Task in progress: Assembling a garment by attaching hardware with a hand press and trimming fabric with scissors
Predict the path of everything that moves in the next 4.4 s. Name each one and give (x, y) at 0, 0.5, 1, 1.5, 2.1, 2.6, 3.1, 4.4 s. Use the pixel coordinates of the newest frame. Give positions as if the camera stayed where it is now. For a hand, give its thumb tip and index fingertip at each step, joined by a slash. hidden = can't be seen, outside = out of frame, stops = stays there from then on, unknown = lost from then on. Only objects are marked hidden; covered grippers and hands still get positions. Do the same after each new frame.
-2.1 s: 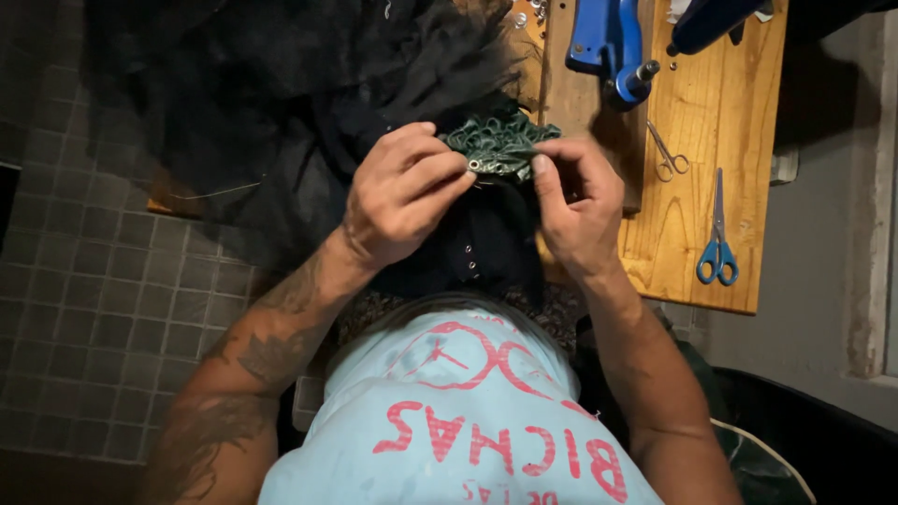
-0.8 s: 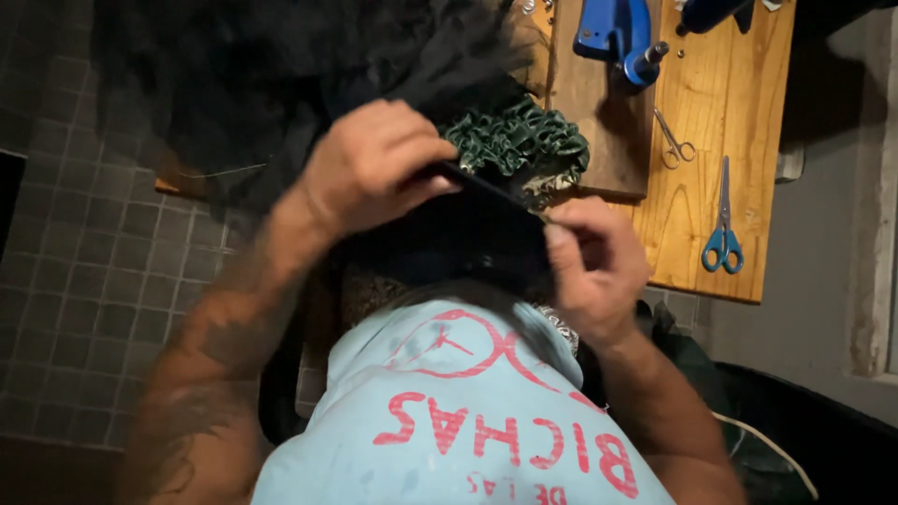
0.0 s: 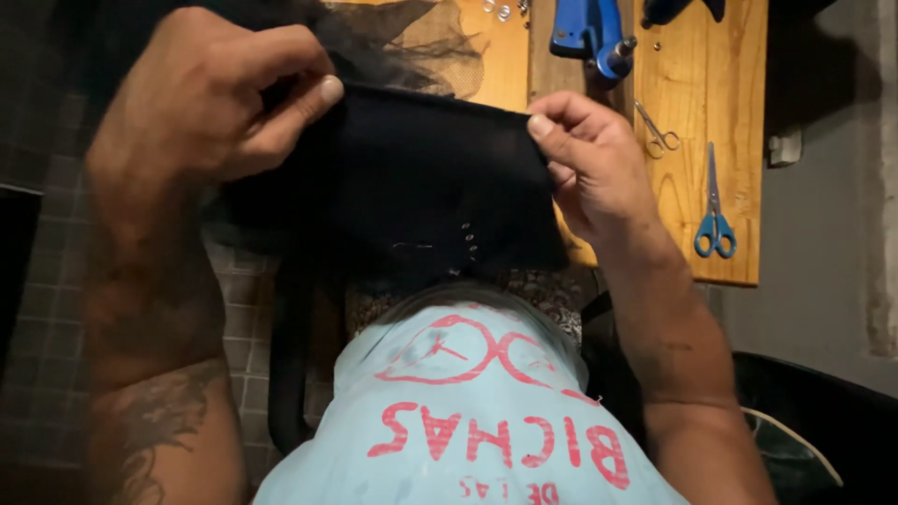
black garment with tulle and green ruffles: (365, 175) (374, 169) (391, 175) (400, 155) (443, 152) (435, 148) (415, 167) (353, 171)
left hand: (333, 84)/(311, 85) (420, 79)/(410, 82) (548, 135)/(535, 127) (494, 24)/(485, 23) (529, 26)/(515, 29) (496, 26)/(484, 24) (497, 58)/(479, 62) (516, 120)/(517, 112)
right hand: (533, 125)/(531, 122) (568, 126)/(561, 140) (568, 140)/(561, 144) (639, 219)/(646, 210) (683, 205)/(698, 194) (676, 209)/(692, 195) (685, 203)/(692, 199) (665, 265)/(672, 253)

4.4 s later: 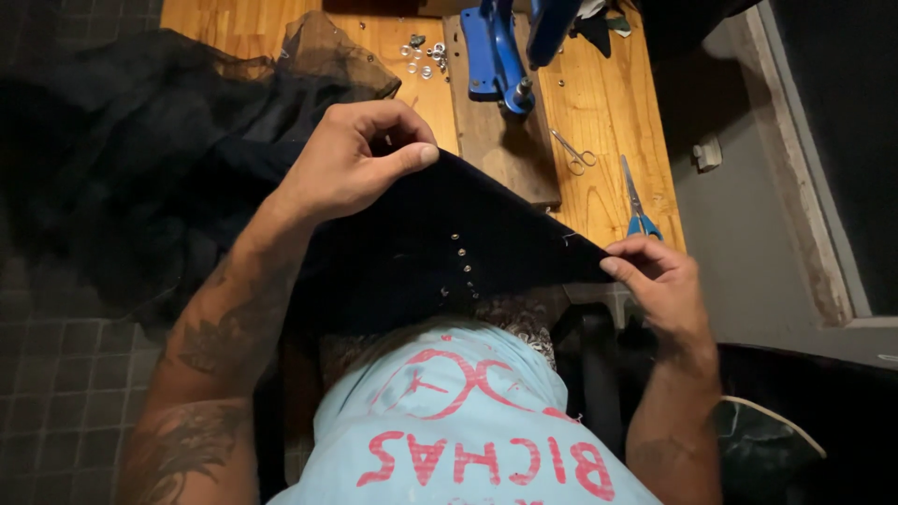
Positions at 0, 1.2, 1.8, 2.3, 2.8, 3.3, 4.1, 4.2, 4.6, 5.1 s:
black garment with tulle and green ruffles: (302, 217) (310, 223) (260, 203) (249, 189) (249, 185) (253, 188) (251, 181) stops
left hand: (435, 152)/(435, 146) (441, 141)/(430, 144) (457, 178)/(453, 178) (452, 187)/(450, 184) (449, 197)/(450, 187) (454, 184)/(447, 179) (441, 171)/(449, 173) (439, 171)/(449, 173) (448, 170)/(444, 169) (448, 170)/(445, 166)
right hand: (603, 263)/(607, 252) (586, 261)/(586, 253) (468, 215)/(474, 179) (452, 194)/(457, 177) (462, 193)/(464, 183) (463, 197)/(471, 185) (467, 186)/(468, 179) stops

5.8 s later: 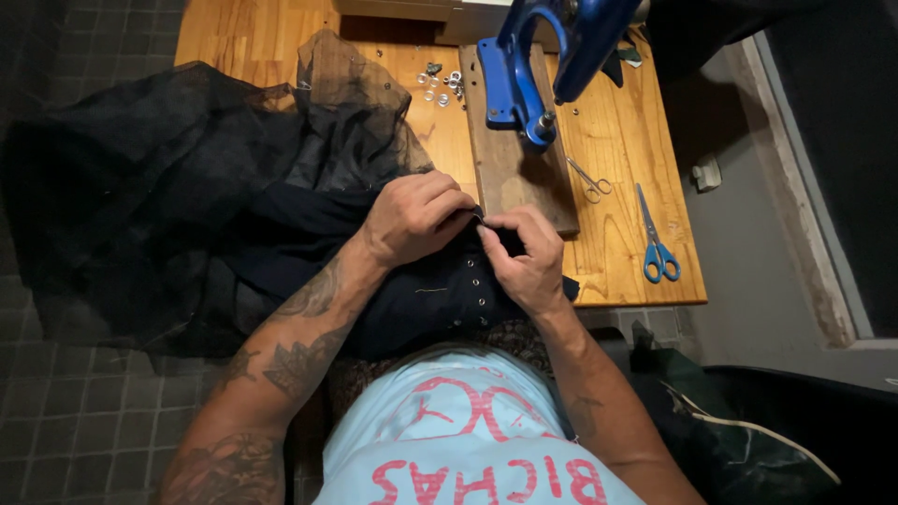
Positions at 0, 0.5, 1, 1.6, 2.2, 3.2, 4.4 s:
black garment with tulle and green ruffles: (274, 217) (273, 220) (274, 221) (273, 222) (271, 214) (294, 208) (300, 212)
left hand: (473, 206)/(469, 203) (471, 208)/(467, 206) (468, 203)/(461, 200) (401, 150)/(399, 150) (417, 156)/(412, 155) stops
right hand: (480, 226)/(485, 219) (487, 225)/(491, 217) (478, 227)/(483, 220) (475, 156)/(468, 149) (397, 84)/(398, 80) (465, 134)/(461, 120) (544, 114)/(551, 109)

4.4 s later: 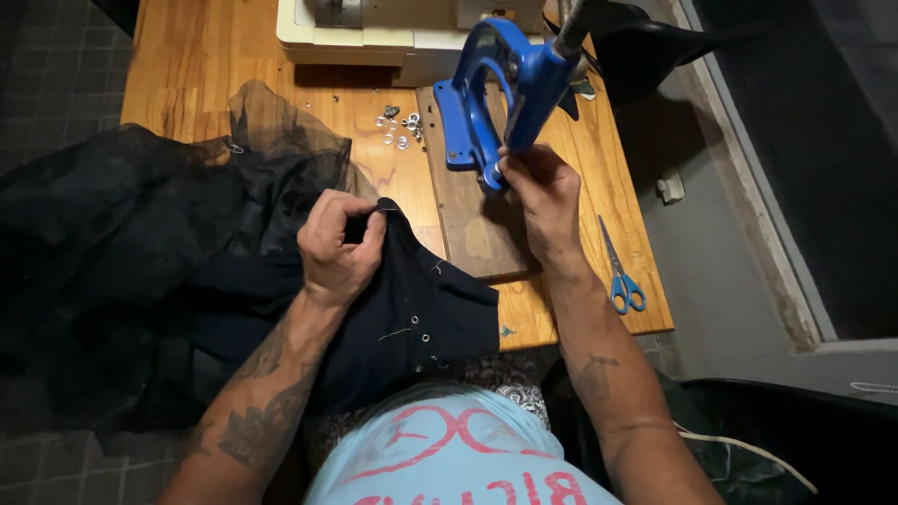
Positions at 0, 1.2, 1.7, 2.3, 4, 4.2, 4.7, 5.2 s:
black garment with tulle and green ruffles: (253, 274) (247, 273) (239, 272) (241, 283) (216, 271) (217, 315) (241, 311) (248, 309)
left hand: (376, 208)/(371, 207) (382, 212)/(382, 208) (420, 229)/(418, 226) (427, 233)/(423, 227) (452, 277)/(428, 275) (406, 208)/(398, 204) (435, 219)/(428, 219) (468, 248)/(461, 248)
right hand: (497, 161)/(504, 155) (516, 192)/(530, 173) (417, 257)/(443, 219) (442, 265)/(451, 236) (384, 129)/(378, 127) (349, 180)/(308, 134) (468, 253)/(470, 232) (451, 272)/(472, 260)

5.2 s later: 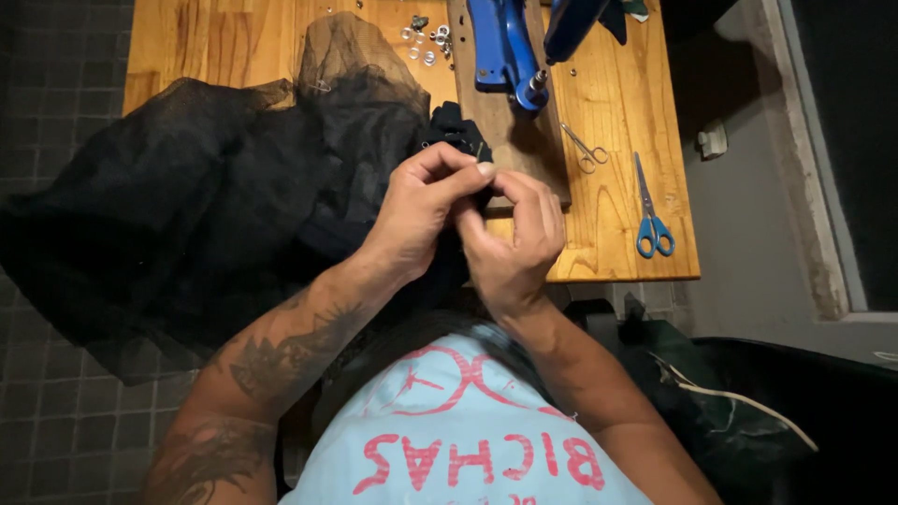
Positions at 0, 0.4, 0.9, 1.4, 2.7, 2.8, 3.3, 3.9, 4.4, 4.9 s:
black garment with tulle and green ruffles: (260, 210) (262, 205) (339, 209) (440, 328) (545, 328) (556, 312) (561, 281) (558, 269) (553, 275) (564, 272)
small pile of silver eyelets: (427, 43) (427, 43) (427, 43) (427, 43) (427, 43) (427, 43) (448, 36) hidden hidden hidden
left hand: (488, 168)/(482, 168) (446, 153)/(432, 137) (217, 190)/(207, 194) (490, 397)/(491, 353) (439, 208)/(444, 197) (425, 140)/(425, 125) (445, 45)/(455, 3) (452, 76)/(455, 32) (447, 47)/(449, 53) (420, 44)/(418, 50)
right hand: (469, 190)/(493, 177) (547, 176)/(547, 172) (565, 152)/(560, 153) (462, 116)/(458, 108) (590, 235)/(586, 222) (601, 183)/(598, 178) (553, 155)/(550, 146) (551, 150)/(551, 148) (547, 134)/(546, 132) (538, 108)/(542, 100)

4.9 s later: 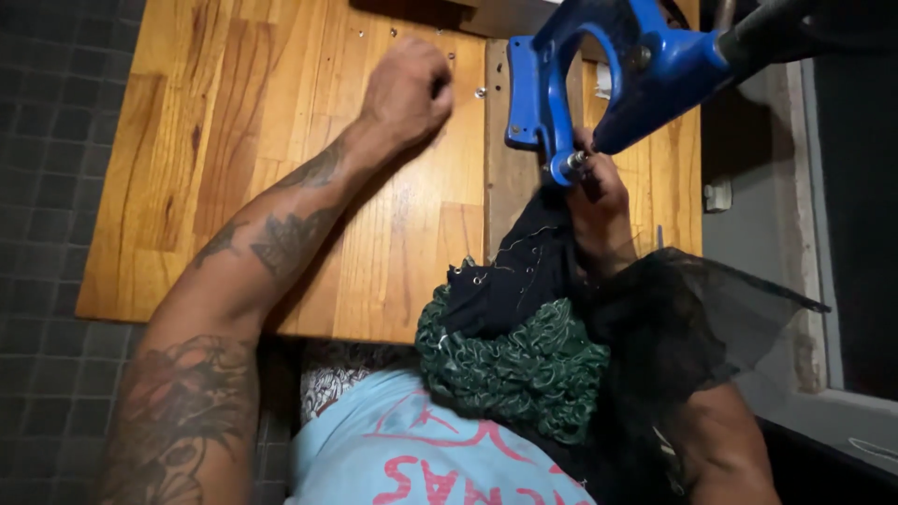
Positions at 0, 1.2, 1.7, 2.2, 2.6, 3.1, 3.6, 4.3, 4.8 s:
blue hand press on wooden base: (568, 91) (568, 91) (568, 91) (568, 91) (568, 91) (571, 85) (585, 106) (606, 100) (604, 99)
left hand: (450, 84)/(447, 90) (475, 87)/(477, 83) (470, 94)/(476, 97) (462, 79)/(461, 71) (479, 106)/(469, 105) (464, 107)/(468, 102) (468, 108)/(465, 99) (497, 95)/(488, 83) (460, 52)/(455, 39)
right hand: (563, 169)/(569, 163) (562, 174)/(560, 174) (563, 174)/(557, 172) (563, 172)/(559, 167) (576, 181)/(580, 186) (581, 186)/(568, 181) (603, 203)/(587, 209) (630, 189)/(621, 175) (627, 185)/(620, 172)

